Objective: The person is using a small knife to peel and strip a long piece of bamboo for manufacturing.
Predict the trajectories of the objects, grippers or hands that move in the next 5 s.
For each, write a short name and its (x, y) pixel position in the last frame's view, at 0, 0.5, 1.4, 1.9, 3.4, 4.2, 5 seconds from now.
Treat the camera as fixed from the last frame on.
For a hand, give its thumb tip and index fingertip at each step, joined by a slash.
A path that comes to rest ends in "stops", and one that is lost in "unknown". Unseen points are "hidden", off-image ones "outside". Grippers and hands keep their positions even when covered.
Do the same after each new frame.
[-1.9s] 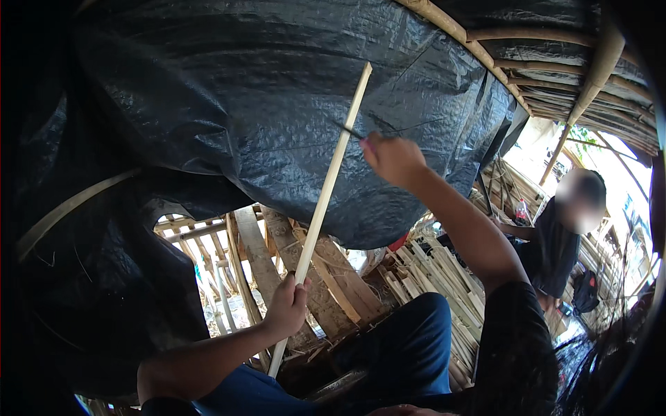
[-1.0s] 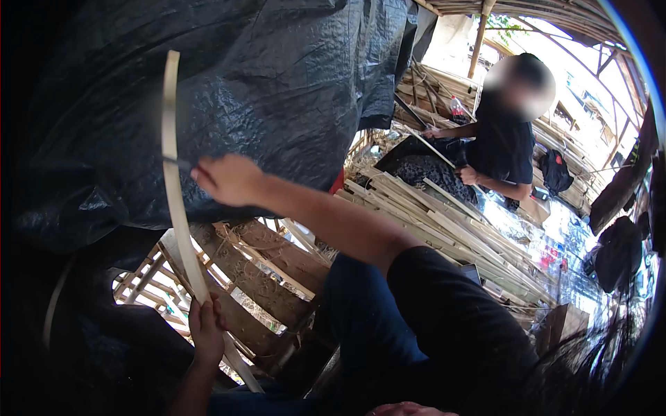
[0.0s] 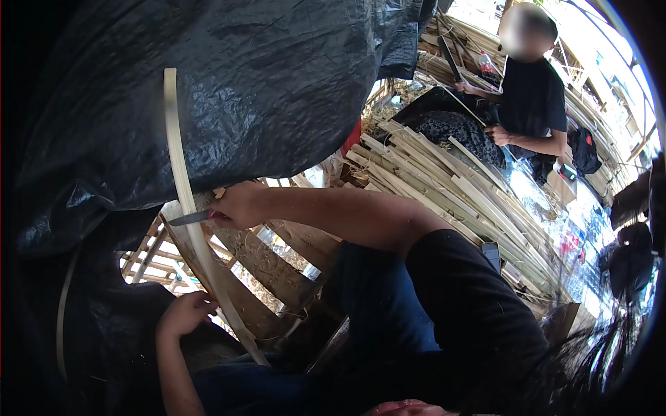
long pale bamboo strip: (195, 231) (203, 235) (187, 195) (202, 218) (205, 226) (206, 227) (194, 218)
small knife with pink handle: (207, 214) (206, 250) (218, 211) (219, 210) (213, 207) (210, 180) (207, 192)
left hand: (211, 302)/(211, 303) (223, 294)/(228, 304) (218, 272)/(223, 281) (235, 286)/(243, 296) (231, 278)/(237, 285) (234, 287)/(241, 294) (226, 290)/(231, 295)
right hand: (217, 224)/(219, 214) (210, 256)/(220, 242) (220, 224)/(223, 213) (221, 225)/(231, 212) (213, 225)/(234, 214) (210, 201)/(230, 196) (220, 239)/(234, 229)

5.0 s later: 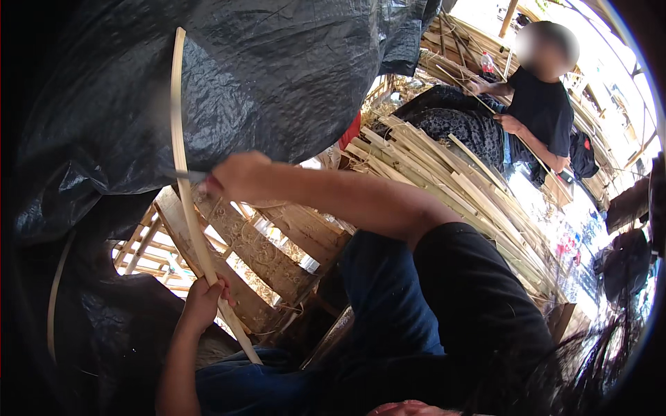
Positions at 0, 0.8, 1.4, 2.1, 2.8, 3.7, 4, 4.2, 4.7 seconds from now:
long pale bamboo strip: (188, 206) (190, 203) (200, 204) (206, 204) (207, 206) (142, 189) (143, 199) (172, 194) (178, 214)
small knife with pink handle: (204, 179) (212, 148) (208, 162) (227, 114) (215, 162) (179, 237) (175, 229) (201, 226) (191, 236)
left hand: (219, 281)/(225, 287) (222, 282)/(227, 288) (229, 288)/(235, 295) (234, 292)/(239, 300) (235, 294)/(241, 301) (183, 258)/(190, 255) (184, 260)/(191, 262) (203, 254)/(209, 253) (202, 255)/(208, 262)
right hand: (215, 227)/(230, 218) (212, 214)/(226, 205) (210, 192)/(235, 184) (215, 138)/(241, 143) (212, 161)/(237, 160) (191, 234)/(203, 216) (194, 230)/(200, 207) (210, 225)/(217, 207) (195, 233)/(208, 213)

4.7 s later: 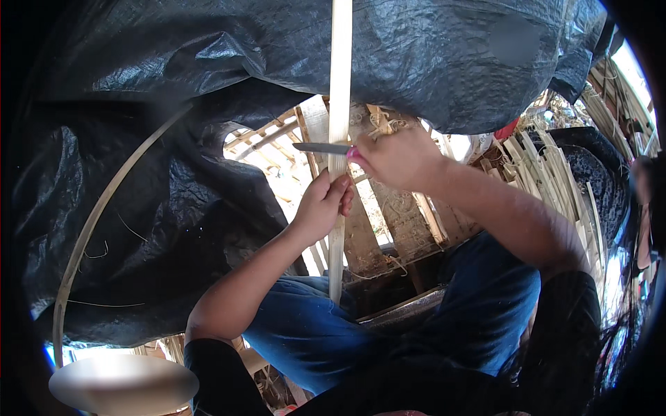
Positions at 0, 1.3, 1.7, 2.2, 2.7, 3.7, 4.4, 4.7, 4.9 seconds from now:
long pale bamboo strip: (339, 125) (359, 133) (359, 129) (365, 121) (367, 124) (347, 101) (348, 107) stops
small knife with pink handle: (348, 151) (379, 99) (374, 107) (391, 48) outside (419, 119) (360, 148) (360, 142) (360, 138)
left hand: (347, 174)/(348, 184) (359, 190)/(359, 201) (361, 182)/(361, 192) (361, 181)/(361, 192) (362, 196)/(364, 206) (355, 179)/(352, 181) (357, 162)/(351, 175) (357, 158)/(354, 170) (356, 152)/(354, 161)
right hand: (356, 151)/(375, 138) (381, 116)/(402, 116) (377, 118)/(400, 112) (389, 65)/(411, 63) outside (419, 119)/(432, 115) (366, 162)/(387, 144) (362, 157)/(385, 135) (363, 152)/(385, 129)

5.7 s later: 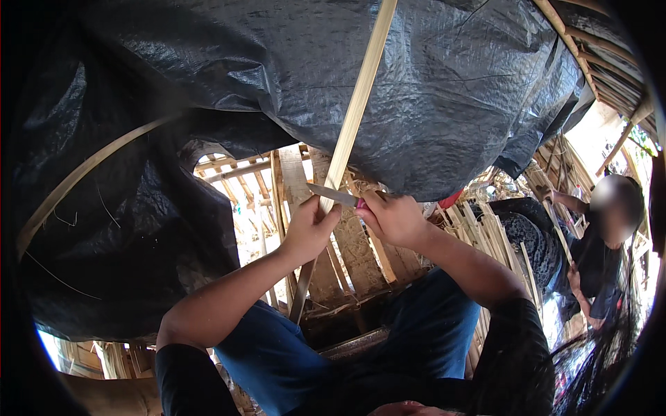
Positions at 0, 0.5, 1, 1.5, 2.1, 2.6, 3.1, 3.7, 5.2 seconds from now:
long pale bamboo strip: (338, 166) (331, 168) (336, 160) (346, 153) (344, 153) (346, 150) (358, 155) (357, 152) (331, 160)
small knife with pink handle: (357, 203) (357, 161) (417, 60) (417, 178) (386, 114) (404, 38) (441, 3) (432, 61) (376, 83)
left hand: (339, 208)/(330, 220) (331, 210)/(327, 223) (331, 228)/(328, 239) (340, 214)/(338, 222) (337, 198)/(338, 216) (334, 208)/(338, 225) (340, 217)/(343, 236) (344, 207)/(344, 223) (331, 194)/(329, 202)
right hand: (361, 210)/(370, 202) (357, 172)/(372, 164) (408, 62)/(420, 74) (411, 163)/(427, 176) (387, 127)/(399, 126) (408, 39)/(418, 48) (432, 4)/(443, 23) (427, 63)/(434, 78) (374, 82)/(390, 97)

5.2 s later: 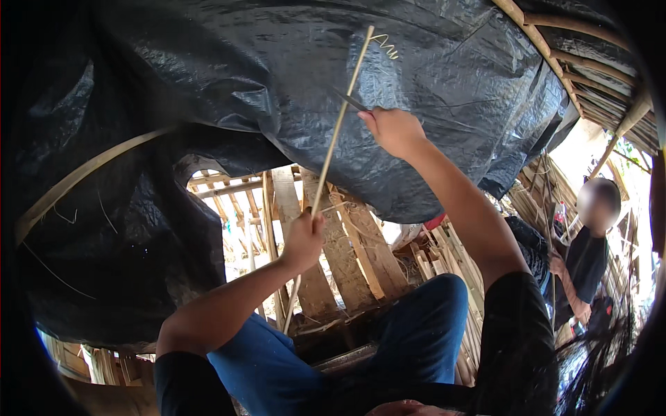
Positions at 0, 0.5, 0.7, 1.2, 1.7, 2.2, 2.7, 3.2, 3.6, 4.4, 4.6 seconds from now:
long pale bamboo strip: (322, 182) (314, 178) (306, 174) (315, 178) (324, 180) (321, 178) (307, 176) (328, 172) (311, 174) stops
small knife with pink handle: (365, 110) (339, 151) (326, 147) (353, 103) (381, 47) (380, 43) (343, 152) (345, 156) (344, 176) (344, 135) (352, 110)
left hand: (321, 214)/(319, 222) (310, 212)/(311, 221) (306, 208)/(308, 217) (313, 219)/(313, 229) (318, 226)/(317, 237) (314, 223)/(317, 235) (314, 201)/(309, 219) (330, 211)/(328, 227) (316, 200)/(312, 214) (316, 210)/(312, 220) (319, 211)/(314, 223)
right hand: (364, 110)/(378, 124) (335, 157)/(352, 160) (330, 147)/(349, 147) (357, 99)/(372, 109) (378, 51)/(393, 66) (379, 51)/(391, 68) (348, 145)/(363, 149) (347, 156)/(364, 158) (346, 177)/(356, 173) (342, 135)/(358, 136) (355, 111)/(371, 118)

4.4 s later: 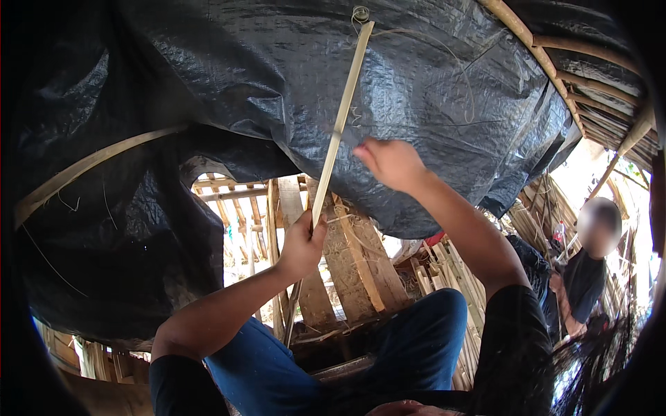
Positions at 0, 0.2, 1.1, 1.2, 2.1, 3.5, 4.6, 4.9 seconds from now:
long pale bamboo strip: (323, 189) (327, 186) (338, 181) (337, 181) (326, 193) (332, 190) (315, 185) (346, 192)
small knife with pink handle: (359, 147) (369, 123) (403, 52) (402, 66) (365, 156) (384, 87) (330, 181) (391, 120)
left hand: (327, 218)/(322, 228) (330, 220)/(324, 232) (335, 228)/(332, 240) (335, 228)/(332, 239) (330, 221)/(319, 232) (332, 228)/(325, 240) (310, 208)/(314, 227) (326, 225)/(330, 242)
right hand: (358, 146)/(373, 149) (372, 123)/(387, 132) (401, 57)/(410, 76) (400, 68)/(409, 87) (357, 170)/(374, 174) (381, 88)/(390, 102) (326, 190)/(342, 183) (377, 126)/(387, 135)

